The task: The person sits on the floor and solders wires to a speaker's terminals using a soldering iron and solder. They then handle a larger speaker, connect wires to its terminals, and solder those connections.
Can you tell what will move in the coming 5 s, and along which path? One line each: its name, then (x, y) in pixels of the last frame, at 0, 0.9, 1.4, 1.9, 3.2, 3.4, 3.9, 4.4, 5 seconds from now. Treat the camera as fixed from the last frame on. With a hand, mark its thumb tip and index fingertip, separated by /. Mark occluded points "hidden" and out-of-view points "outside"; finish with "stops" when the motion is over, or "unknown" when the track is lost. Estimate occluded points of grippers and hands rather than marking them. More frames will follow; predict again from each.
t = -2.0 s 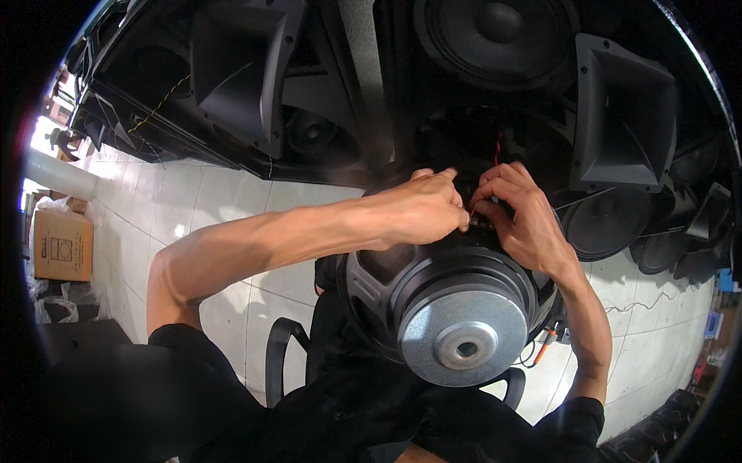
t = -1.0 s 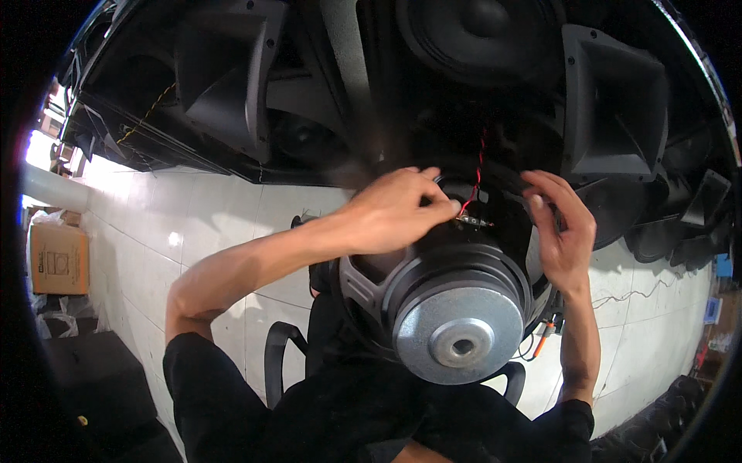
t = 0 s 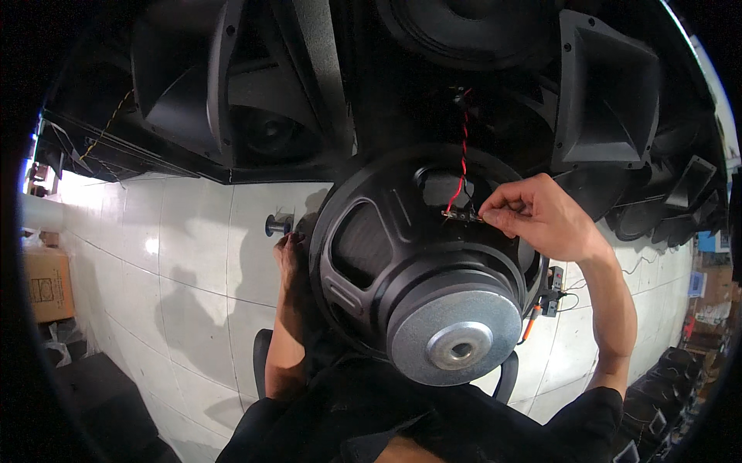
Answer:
blue spool of solder wire: (278, 226) (278, 226) (289, 225) (277, 226) (310, 216) (359, 226) (404, 225) (425, 220) (467, 274)
orange-handled soldering iron: (537, 311) (537, 311) (537, 311) hidden (536, 311) (537, 312) (613, 334) (571, 272) (625, 290)
left hand: (292, 232)/(298, 233) (296, 236)/(303, 238) (279, 231)/(287, 228) (277, 218)/(282, 220) (270, 203)/(311, 178) (332, 207)/(365, 187) (395, 209)/(410, 191) (429, 203)/(431, 201) (427, 275)/(473, 218)
right hand: (489, 219)/(483, 219) (478, 219)/(482, 232) (559, 201)/(547, 213) (573, 250)/(561, 260) (533, 325)/(532, 307) (530, 328)/(533, 311) (609, 349)/(611, 338) (584, 288)/(570, 265) (560, 345)/(577, 304)

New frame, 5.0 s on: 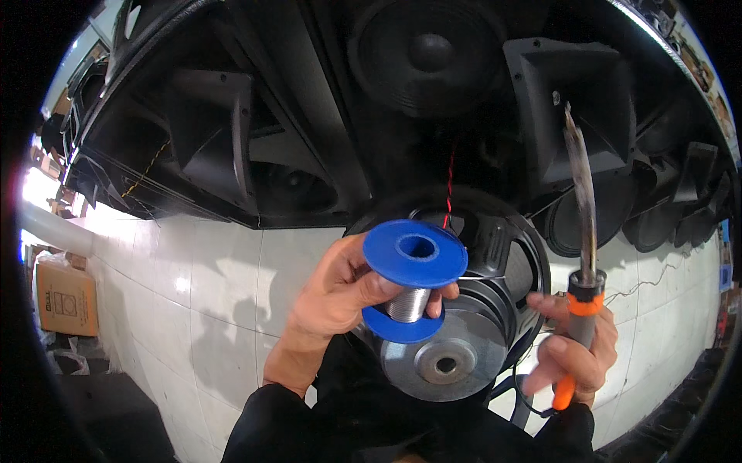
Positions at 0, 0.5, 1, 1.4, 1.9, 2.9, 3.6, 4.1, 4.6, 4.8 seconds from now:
blue spool of solder wire: (409, 286) (415, 282) (398, 271) (391, 268) (380, 252) (384, 252) stops
orange-handled soldering iron: (586, 295) (541, 243) (522, 245) (513, 240) (583, 280) (552, 295) (551, 296) (550, 302) stops
left hand: (384, 289)/(434, 246) (406, 284)/(432, 240) (396, 283)/(415, 237) (390, 263)/(404, 233) (382, 241)/(391, 231) (387, 244)/(397, 230) (386, 246)/(395, 234) (392, 249)/(396, 238) (395, 247)/(400, 241) (388, 243)/(395, 232)
right hand: (538, 357)/(551, 316) (492, 310)/(496, 295) (486, 305)/(481, 295) (482, 295)/(485, 279) (597, 302)/(595, 272) (575, 309)/(568, 294) (575, 305)/(567, 292) (569, 315)/(566, 301) (564, 319)/(567, 305) (564, 322)/(568, 306)

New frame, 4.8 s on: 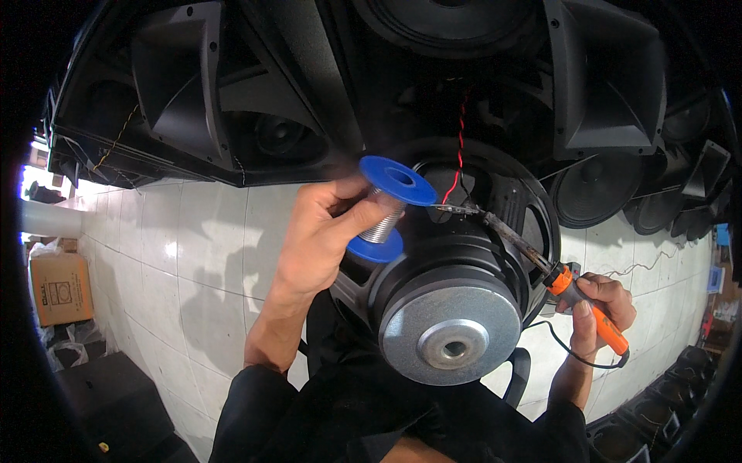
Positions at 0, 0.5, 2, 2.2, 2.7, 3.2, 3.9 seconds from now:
blue spool of solder wire: (386, 211) (385, 210) (387, 211) (376, 210) (369, 213) (368, 214) (349, 215)
orange-handled soldering iron: (559, 280) (561, 279) (558, 277) (561, 275) (565, 265) (565, 265) (569, 260)
left hand: (389, 201)/(397, 189) (386, 201)/(395, 189) (392, 203)/(399, 190) (376, 198)/(385, 186) (368, 202)/(380, 186) (367, 205)/(378, 187) (346, 202)/(360, 187)
right hand: (577, 304)/(580, 286) (580, 302)/(583, 284) (580, 300)/(581, 283) (584, 296)/(582, 279) (595, 278)/(580, 266) (597, 274)/(579, 267) (600, 276)/(584, 261)

